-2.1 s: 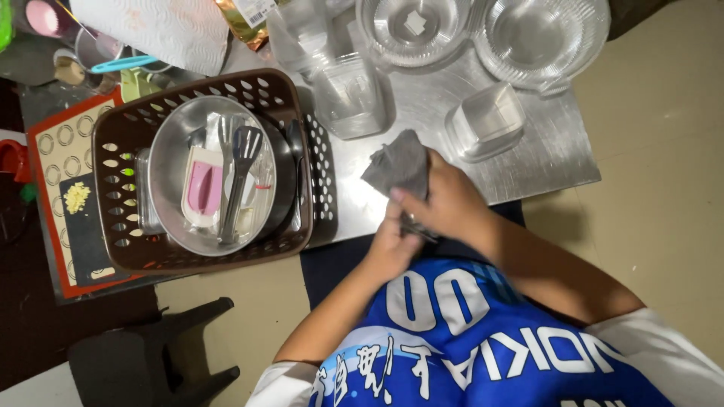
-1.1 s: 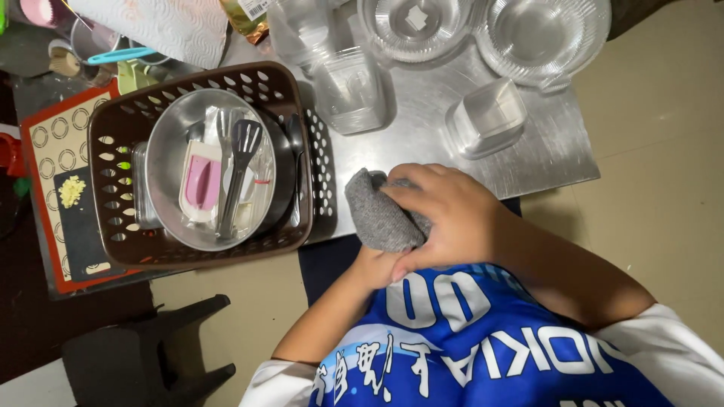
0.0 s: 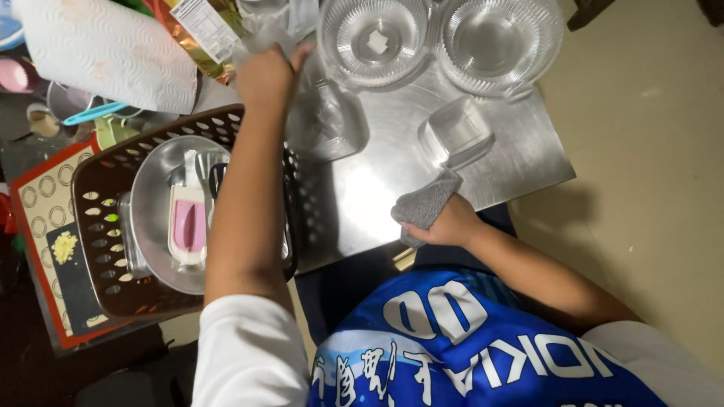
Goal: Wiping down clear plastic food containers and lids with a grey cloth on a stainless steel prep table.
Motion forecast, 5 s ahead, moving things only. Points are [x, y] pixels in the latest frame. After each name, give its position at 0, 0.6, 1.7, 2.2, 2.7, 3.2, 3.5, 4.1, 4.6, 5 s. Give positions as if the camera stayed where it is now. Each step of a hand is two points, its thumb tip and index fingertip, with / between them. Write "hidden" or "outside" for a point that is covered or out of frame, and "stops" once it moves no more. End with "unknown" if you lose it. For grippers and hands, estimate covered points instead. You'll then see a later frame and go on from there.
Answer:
grey cloth: [424, 202] [429, 205] [430, 222] [436, 217] [441, 200] [404, 221] [411, 222] [412, 214] [412, 200] [410, 219]
clear square plastic container: [269, 40] [275, 28] [298, 56] stops
clear square plastic container: [458, 130] [458, 130] [473, 141] [470, 139] [374, 203] [385, 215] [399, 218] [397, 213] [389, 204] [390, 216]
left hand: [305, 42]/[276, 59] [310, 32]/[290, 46] [496, 169]/[487, 127] [491, 159]/[481, 124] [339, 212]/[337, 183] [380, 226]/[362, 191] [399, 234]/[379, 200] [390, 222]/[374, 192] [377, 227]/[357, 192] [360, 212]/[368, 195]
right hand: [405, 229]/[401, 212] [408, 231]/[402, 214] [418, 237]/[414, 208] [419, 237]/[416, 207] [422, 227]/[417, 194] [394, 247]/[381, 227] [407, 252]/[397, 240] [402, 227]/[398, 213] [408, 214]/[406, 200] [411, 237]/[404, 212]

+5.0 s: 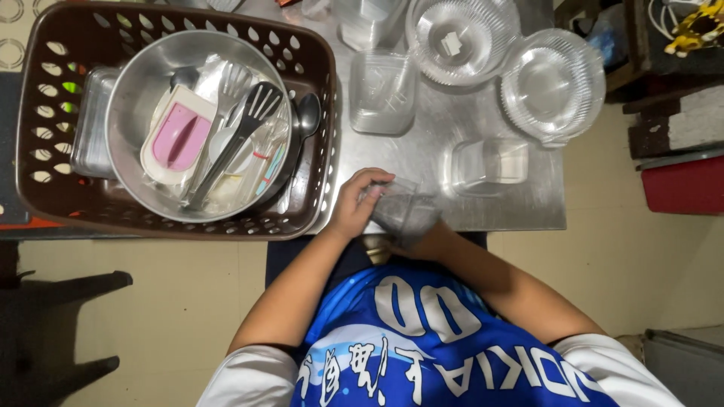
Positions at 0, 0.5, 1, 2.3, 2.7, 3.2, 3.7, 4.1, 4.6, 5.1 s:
grey cloth: [406, 215] [432, 202] [414, 216] [418, 214] [407, 214] [409, 204] [412, 202] [420, 198] [415, 191] [404, 189]
clear square plastic container: [396, 206] [410, 203] [405, 211] [405, 203] [394, 202] [397, 193] [401, 192] [409, 188] [402, 180] [393, 179]
left hand: [381, 191]/[388, 178] [414, 231]/[408, 187] [388, 204]/[397, 187] [313, 283]/[312, 268] [299, 377]/[312, 368] [275, 329]/[288, 316] [295, 230]/[289, 226] [274, 251]/[261, 251] [385, 224]/[378, 214] [322, 266]/[302, 247]
right hand: [401, 232]/[403, 207] [433, 208]/[428, 193] [399, 236]/[400, 209] [405, 227]/[403, 212] [396, 224]/[392, 215] [392, 215]/[393, 202] [394, 212]/[393, 200] [401, 207]/[400, 196] [398, 199]/[394, 191] [387, 198]/[384, 188]

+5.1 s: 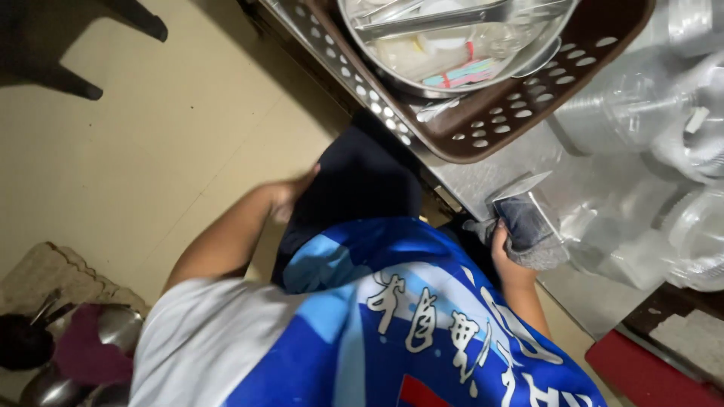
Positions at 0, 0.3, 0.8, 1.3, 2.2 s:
grey cloth: [526, 230] [530, 223] [540, 228] stops
clear square plastic container: [526, 213] [529, 205] [538, 209] [540, 206] [542, 204]
left hand: [363, 207]/[358, 173] [369, 207]/[361, 153] [442, 211]/[432, 193] [373, 147]/[379, 135] [359, 109]/[360, 116]
right hand: [501, 220]/[507, 210] [503, 214]/[506, 205] [511, 220]/[521, 208] [513, 217]/[522, 204] [515, 216]/[524, 205]

